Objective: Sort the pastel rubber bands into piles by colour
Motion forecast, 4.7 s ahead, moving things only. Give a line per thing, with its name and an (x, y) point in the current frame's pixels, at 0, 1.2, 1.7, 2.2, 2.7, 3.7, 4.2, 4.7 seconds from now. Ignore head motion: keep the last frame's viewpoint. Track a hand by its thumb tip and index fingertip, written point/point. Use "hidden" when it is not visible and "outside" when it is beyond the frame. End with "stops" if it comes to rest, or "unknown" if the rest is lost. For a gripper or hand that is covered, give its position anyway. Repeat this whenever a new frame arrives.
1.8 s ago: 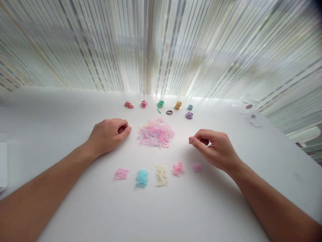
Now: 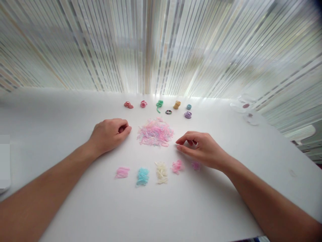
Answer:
pink rubber band: hidden (168, 144) (169, 144) (173, 149) (177, 155) (178, 161) (179, 161) hidden
right hand: (179, 147)/(177, 147) (172, 144)/(173, 147) (174, 143)/(174, 147) (177, 146)/(179, 150) (181, 152)/(183, 156) (185, 156)/(184, 163) (185, 158)/(185, 164) (185, 150)/(187, 156)

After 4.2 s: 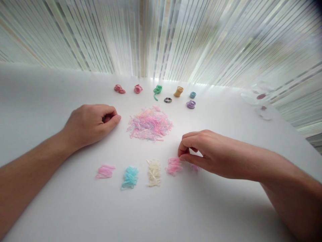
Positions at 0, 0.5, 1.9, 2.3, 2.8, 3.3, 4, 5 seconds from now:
pink rubber band: hidden hidden (160, 140) (162, 141) (167, 144) (168, 147) (173, 162) (176, 168)
right hand: (184, 156)/(183, 164) (184, 147)/(185, 154) (165, 140)/(164, 144) (169, 142)/(169, 146) (173, 143)/(175, 148) (175, 145)/(178, 151) (180, 159)/(183, 166) (185, 165)/(187, 172)

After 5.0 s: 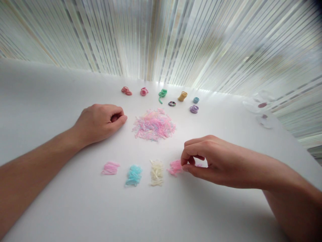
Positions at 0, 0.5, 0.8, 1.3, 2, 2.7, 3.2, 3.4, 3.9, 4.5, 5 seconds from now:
lilac rubber band: hidden hidden hidden hidden hidden hidden hidden hidden (168, 136) (171, 136) (174, 143)
right hand: (187, 166)/(189, 174) (180, 173)/(173, 178) (182, 177)/(172, 182) (184, 178)/(177, 186) (191, 138)/(181, 140) (184, 133)/(182, 135) (182, 135)/(181, 136) (179, 137)/(178, 137) (176, 140)/(169, 140) (177, 139)/(176, 137) (185, 143)/(174, 146)

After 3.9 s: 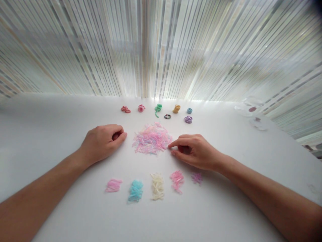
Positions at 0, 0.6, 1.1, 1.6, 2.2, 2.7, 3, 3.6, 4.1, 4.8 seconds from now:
lilac rubber band: (167, 148) (170, 148) (173, 154) (173, 150) (175, 155) (181, 155) (200, 154) (204, 168) (200, 176) (201, 175)
right hand: (175, 152)/(168, 151) (175, 150)/(175, 148) (183, 154)/(173, 157) (184, 150)/(173, 151) (181, 155)/(181, 157) (186, 155)/(186, 157) (203, 155)/(207, 158) (210, 168)/(212, 173) (210, 177)/(208, 181) (211, 174)/(209, 178)

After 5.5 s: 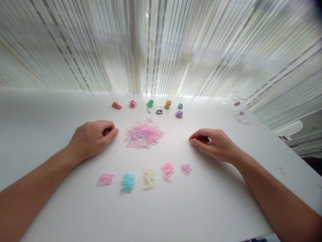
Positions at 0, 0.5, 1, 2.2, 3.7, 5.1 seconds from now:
lilac rubber band: hidden hidden hidden (151, 148) (185, 151) (188, 165)
right hand: (192, 141)/(191, 143) (176, 139)/(176, 141) (160, 145)/(160, 146) (155, 147)/(154, 152) (187, 154)/(188, 154) (192, 166)/(190, 168)

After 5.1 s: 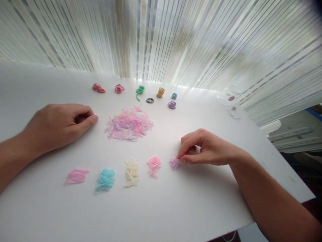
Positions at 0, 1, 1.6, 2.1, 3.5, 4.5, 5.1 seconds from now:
pink rubber band: hidden hidden hidden hidden (146, 115) (147, 114) (151, 127)
right hand: (180, 161)/(178, 163) (179, 152)/(180, 154) (179, 127)/(183, 135) (175, 124)/(175, 128) (148, 116)/(148, 116) (150, 113)/(150, 116) (152, 122)/(158, 129)

